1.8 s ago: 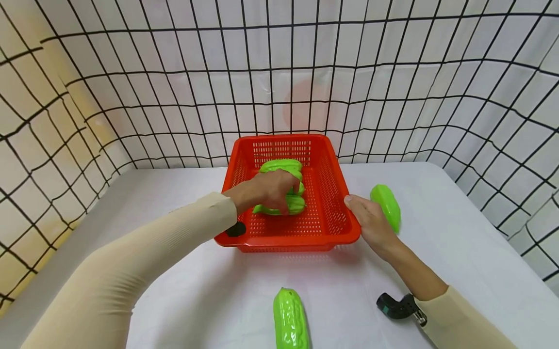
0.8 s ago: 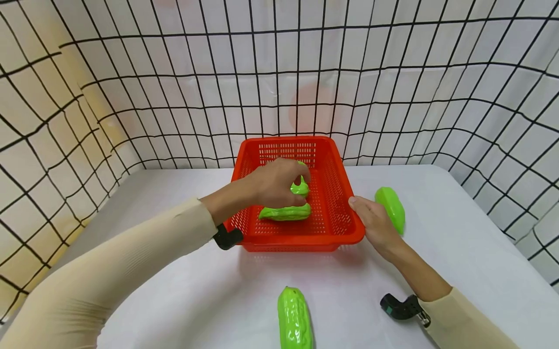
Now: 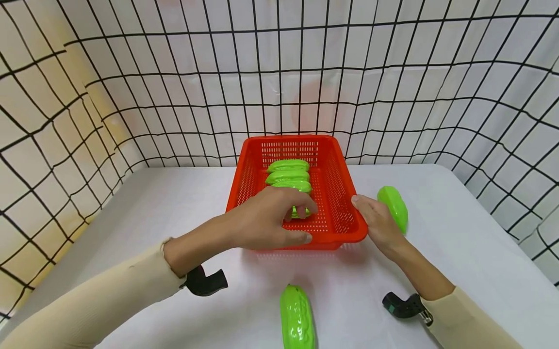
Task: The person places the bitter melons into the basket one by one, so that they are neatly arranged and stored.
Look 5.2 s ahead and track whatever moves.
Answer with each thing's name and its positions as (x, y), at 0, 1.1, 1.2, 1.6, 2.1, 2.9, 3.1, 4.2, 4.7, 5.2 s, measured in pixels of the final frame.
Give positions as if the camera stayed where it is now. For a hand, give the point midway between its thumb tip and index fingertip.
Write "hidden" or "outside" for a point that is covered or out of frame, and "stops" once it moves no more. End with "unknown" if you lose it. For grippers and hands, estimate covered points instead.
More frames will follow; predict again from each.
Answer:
green bitter melon: (298, 319) (298, 319) (298, 319) (298, 321) (298, 319) (300, 317) (303, 314) (302, 219) (292, 208) (287, 208)
left hand: (315, 228) (303, 282) (303, 287) (311, 298) (316, 309) (312, 317) (314, 316) (318, 224) (310, 209) (306, 207)

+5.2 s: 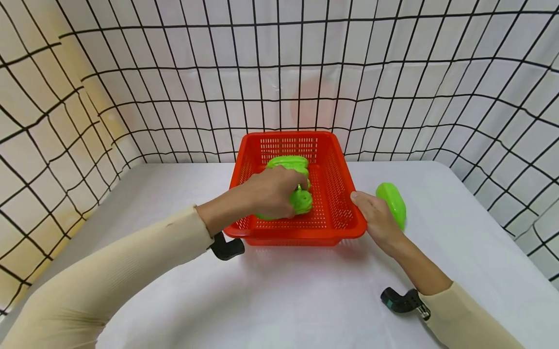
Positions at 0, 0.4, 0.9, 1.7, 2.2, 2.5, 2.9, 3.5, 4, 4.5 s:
green bitter melon: (286, 205) (288, 209) (289, 211) (289, 217) stops
left hand: (305, 203) (305, 209) (306, 213) (309, 214) (313, 217) (311, 215) (311, 217) (311, 212) (297, 196) (260, 169)
right hand: (351, 198) (351, 199) (351, 198) (351, 198) (350, 198) (350, 198) (351, 198) (350, 198) (352, 191) (367, 179)

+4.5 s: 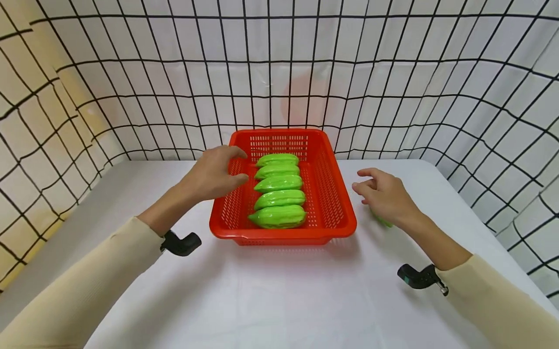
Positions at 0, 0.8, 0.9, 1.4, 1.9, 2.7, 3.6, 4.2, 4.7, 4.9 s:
green bitter melon: (382, 215) (382, 215) (382, 215) (380, 202) (374, 201) (363, 186) (321, 156) (279, 159) (268, 180) (264, 187)
left hand: (251, 168) (229, 167) (230, 166) (232, 173) (232, 175) (232, 176) stops
right hand: (358, 178) (387, 179) (387, 181) (385, 185) (382, 189) (378, 173) (350, 145) (313, 148) (298, 159) (289, 167)

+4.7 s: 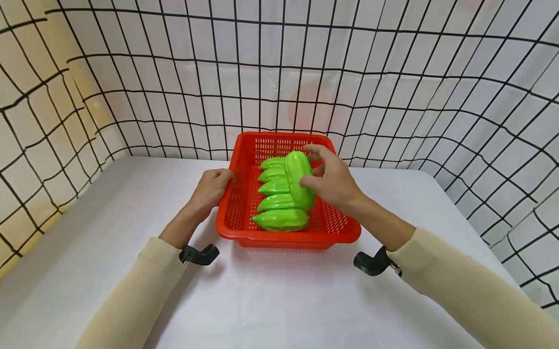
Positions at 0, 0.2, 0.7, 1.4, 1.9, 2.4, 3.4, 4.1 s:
green bitter melon: (300, 181) (294, 189) (289, 202) (283, 220) (280, 218) (278, 213) (289, 214) (293, 220)
right hand: (306, 164) (297, 171) (294, 187) (291, 200) (276, 211) (272, 210) (297, 201) (305, 218)

